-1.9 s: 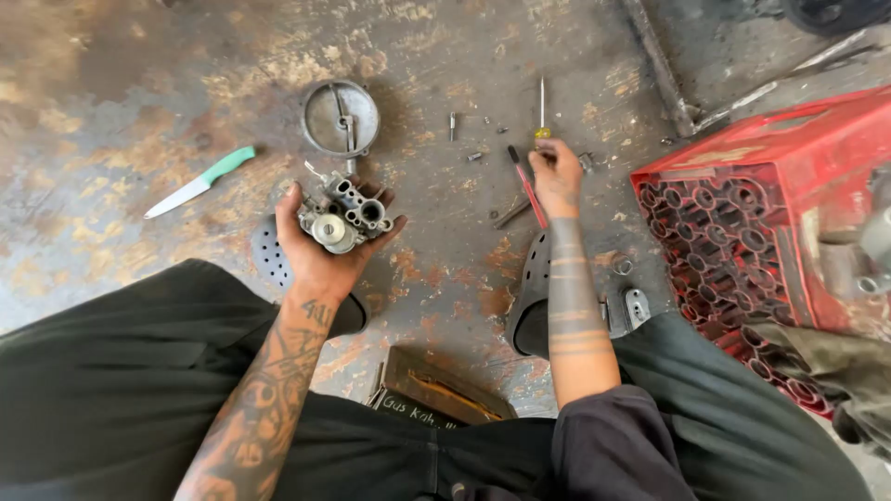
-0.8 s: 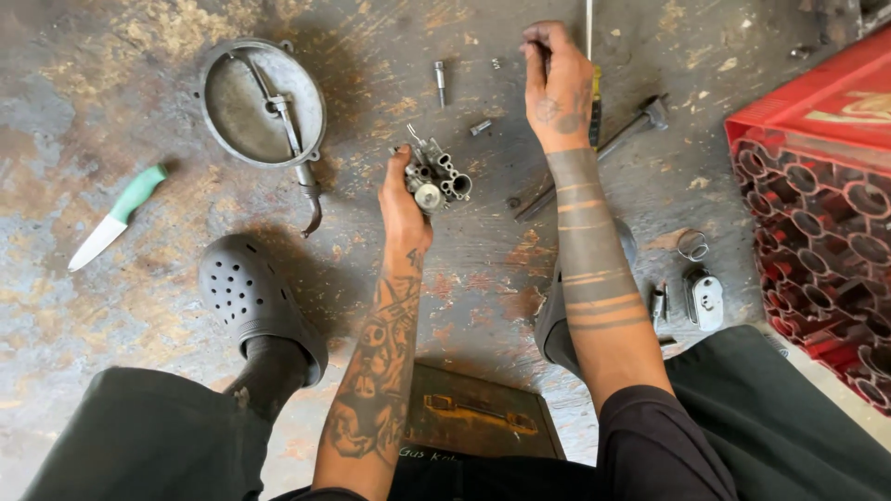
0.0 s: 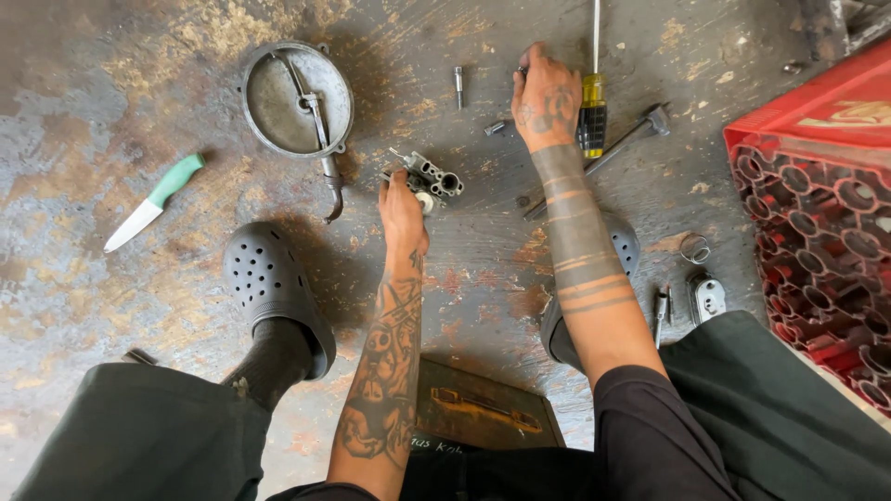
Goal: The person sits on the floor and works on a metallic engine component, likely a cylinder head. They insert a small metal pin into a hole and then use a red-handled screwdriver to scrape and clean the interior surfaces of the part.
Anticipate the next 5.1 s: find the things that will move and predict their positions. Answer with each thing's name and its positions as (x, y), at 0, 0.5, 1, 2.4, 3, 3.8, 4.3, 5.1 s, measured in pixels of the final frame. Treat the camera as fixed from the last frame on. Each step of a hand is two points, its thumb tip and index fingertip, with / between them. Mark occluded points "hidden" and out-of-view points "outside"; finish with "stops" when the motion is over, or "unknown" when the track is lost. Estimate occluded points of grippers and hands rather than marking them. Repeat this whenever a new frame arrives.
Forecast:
silver metal carburetor body: (429, 182) (411, 196) stops
small metal coil spring: hidden hidden hidden (785, 282) (825, 464) (793, 477) outside outside
left hand: (398, 176)/(412, 170) (420, 123)/(421, 108) unknown
right hand: (523, 76)/(527, 62) (532, 42)/(534, 32) unknown

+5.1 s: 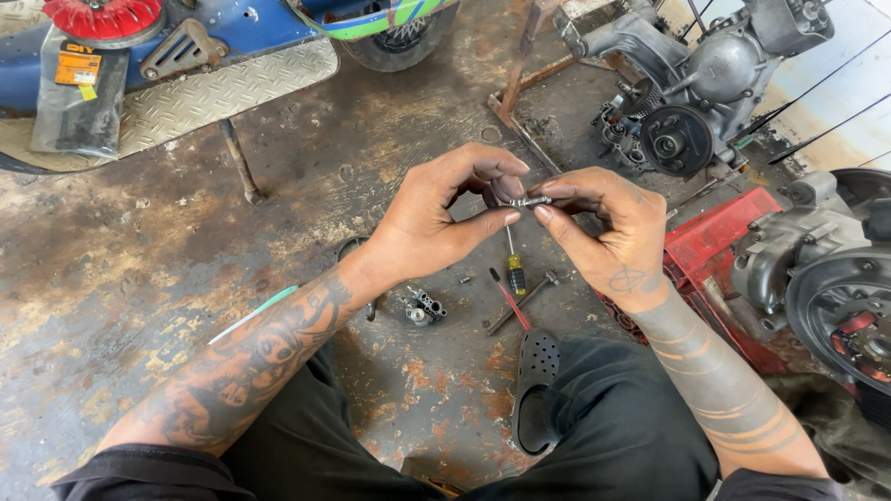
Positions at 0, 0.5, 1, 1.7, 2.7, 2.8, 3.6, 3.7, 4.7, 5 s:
silver metal carburetor body: (420, 306) (420, 306) (420, 306) (420, 306) (429, 321) (432, 324) (453, 262) (450, 253) (433, 248) (438, 247)
small pointed metal screw pin: (536, 202) (523, 206) (520, 203) (562, 211) (564, 231) (567, 223) (519, 191) (518, 189) (502, 233) (505, 231)
small metal coil spring: (517, 203) (511, 204) (511, 203) (560, 210) (561, 231) (565, 223) (516, 191) (515, 189) (499, 233) (502, 231)
left hand: (517, 211)/(520, 170) (517, 209)/(521, 173) (511, 204)/(532, 180) (468, 235)/(495, 196) (410, 335)/(421, 307) (412, 332)/(421, 311) (437, 301)/(432, 239) (440, 299)/(426, 227) (416, 276)/(425, 214) (418, 274)/(430, 215)
right hand: (541, 205)/(550, 191) (538, 209)/(536, 198) (531, 210)/(522, 203) (570, 224)/(567, 207) (571, 238)/(571, 227) (574, 231)/(574, 219) (526, 198)/(526, 188) (522, 197)/(526, 185) (518, 237)/(505, 230) (514, 234)/(506, 229)

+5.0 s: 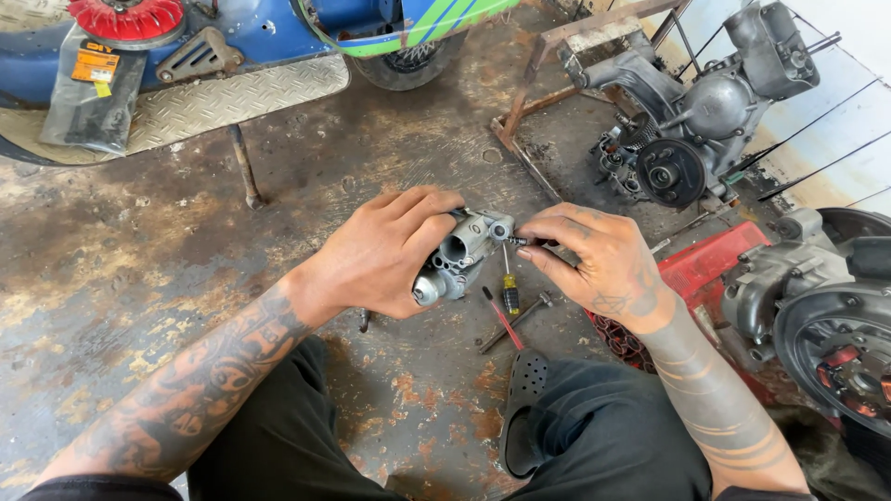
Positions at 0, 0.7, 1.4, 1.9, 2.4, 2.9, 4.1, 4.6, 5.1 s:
silver metal carburetor body: (459, 250) (464, 254) (468, 254) (468, 253) (472, 253) (469, 254) (479, 256) (476, 256) (473, 263)
left hand: (434, 277)/(451, 222) (436, 277)/(454, 224) (443, 278)/(457, 226) (443, 278)/(454, 228) (445, 279)/(456, 230) (445, 290)/(455, 227) (438, 267)/(467, 227) stops
right hand: (528, 244)/(522, 239) (527, 244)/(529, 238) (527, 240)/(534, 234) (523, 241)/(530, 231) (531, 228)/(533, 253) (534, 226)/(537, 241) (521, 246)/(531, 245) (520, 246)/(525, 238) (518, 259)/(524, 242)

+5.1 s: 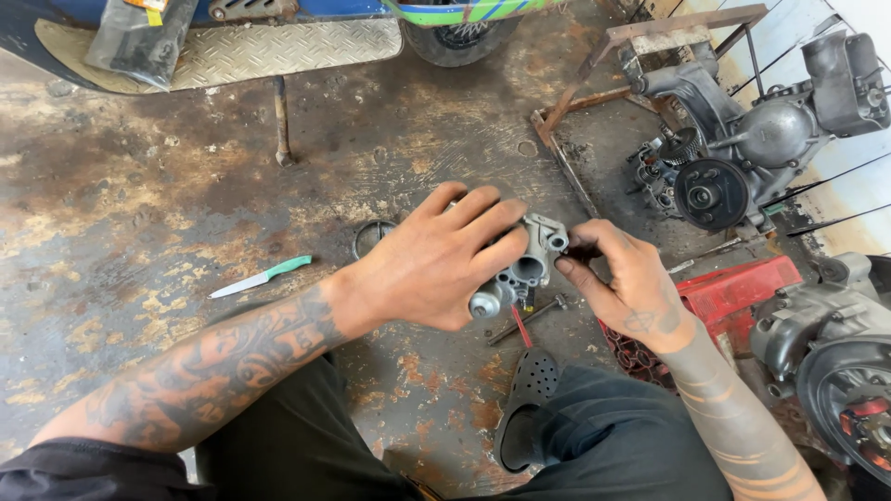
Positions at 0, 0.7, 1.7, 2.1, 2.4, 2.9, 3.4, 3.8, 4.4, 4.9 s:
silver metal carburetor body: (522, 262) (547, 386) (498, 296) (502, 295) (501, 295) (500, 290) (499, 296) (501, 299) (510, 304) (506, 303)
left hand: (470, 265)/(525, 232) (510, 378)/(532, 381) (462, 324)/(487, 266) (468, 323)/(492, 263) (471, 321)/(491, 264) (467, 318)/(489, 258) (463, 324)/(490, 265) (470, 327)/(495, 266) (471, 335)/(501, 274) (470, 333)/(500, 273)
right hand: (565, 264)/(574, 247) (585, 409)/(592, 378) (544, 289)/(550, 275) (551, 275)/(542, 278) (545, 283)/(551, 265) (540, 287)/(542, 260) (543, 272)/(539, 293) (550, 303)/(551, 268) (557, 285)/(553, 312) (554, 282)/(555, 318)

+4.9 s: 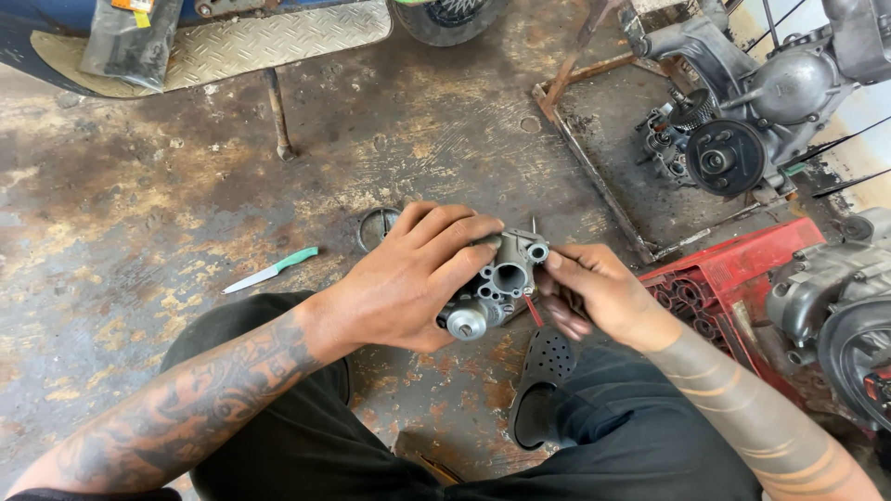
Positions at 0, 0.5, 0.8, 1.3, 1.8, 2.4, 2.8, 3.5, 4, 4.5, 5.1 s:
silver metal carburetor body: (498, 281) (494, 274) (508, 285) (503, 274) (496, 269) (486, 258) (483, 261) (482, 271) (482, 220) (422, 256) (468, 206)
red-handled brush: (535, 312) (535, 312) (535, 312) (535, 312) (535, 312) (535, 312) (535, 312) (535, 312) (535, 312) (535, 312) (521, 292)
left hand: (465, 313)/(489, 251) (476, 311)/(487, 245) (456, 322)/(498, 256) (475, 308)/(496, 242) (472, 296)/(490, 234) (487, 317)/(479, 222) (485, 318)/(478, 232) (482, 324)/(477, 237) (482, 234)/(466, 201) (411, 250)/(422, 256) (451, 180)/(480, 197)
right hand: (549, 256)/(552, 293) (547, 266)/(551, 247) (567, 252)/(569, 293) (551, 264)/(559, 250) (557, 264)/(560, 243) (544, 259)/(553, 246) (546, 258)/(555, 252) (530, 282)/(539, 287) (593, 217)/(607, 219) (595, 315)/(602, 313) (527, 312)/(529, 307)

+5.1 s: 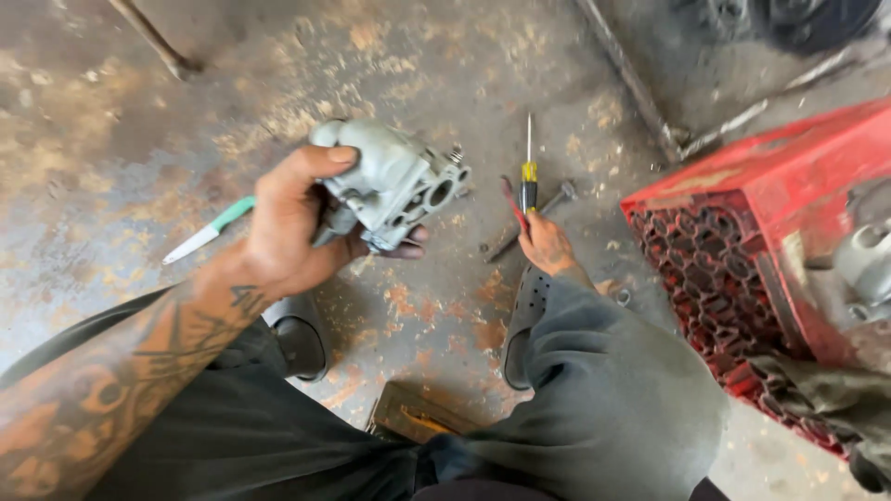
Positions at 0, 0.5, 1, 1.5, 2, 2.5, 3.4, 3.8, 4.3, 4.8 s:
silver metal carburetor body: (391, 184) (332, 210) (285, 205) (351, 210) (391, 169) (374, 169) (375, 166) (371, 176) (346, 180) (366, 177)
small pointed metal screw pin: (457, 153) (432, 138) (329, 83) (403, 130) (423, 83) (405, 85) (414, 103) (405, 111) (372, 115) (392, 103)
red-handled brush: (517, 209) (637, 156) (404, 351) (480, 243) (487, 209) (451, 250) (424, 260) (429, 252) (417, 256) (397, 274)
left hand: (343, 161)/(418, 152) (199, 137)/(363, 150) (115, 141)/(237, 139) (226, 117)/(353, 144) (292, 106)/(394, 120) (284, 120)/(348, 124) (313, 131)/(358, 131) (297, 134)/(357, 140) (270, 125)/(344, 140) (269, 136)/(363, 139)
right hand: (525, 229)/(528, 222) (643, 142)/(590, 146) (474, 312)/(487, 304) (517, 237)/(513, 243) (526, 208)/(534, 186) (493, 235)/(507, 192) (467, 245)/(482, 215) (474, 232)/(497, 208) (464, 243)/(485, 211) (442, 263)/(467, 231)

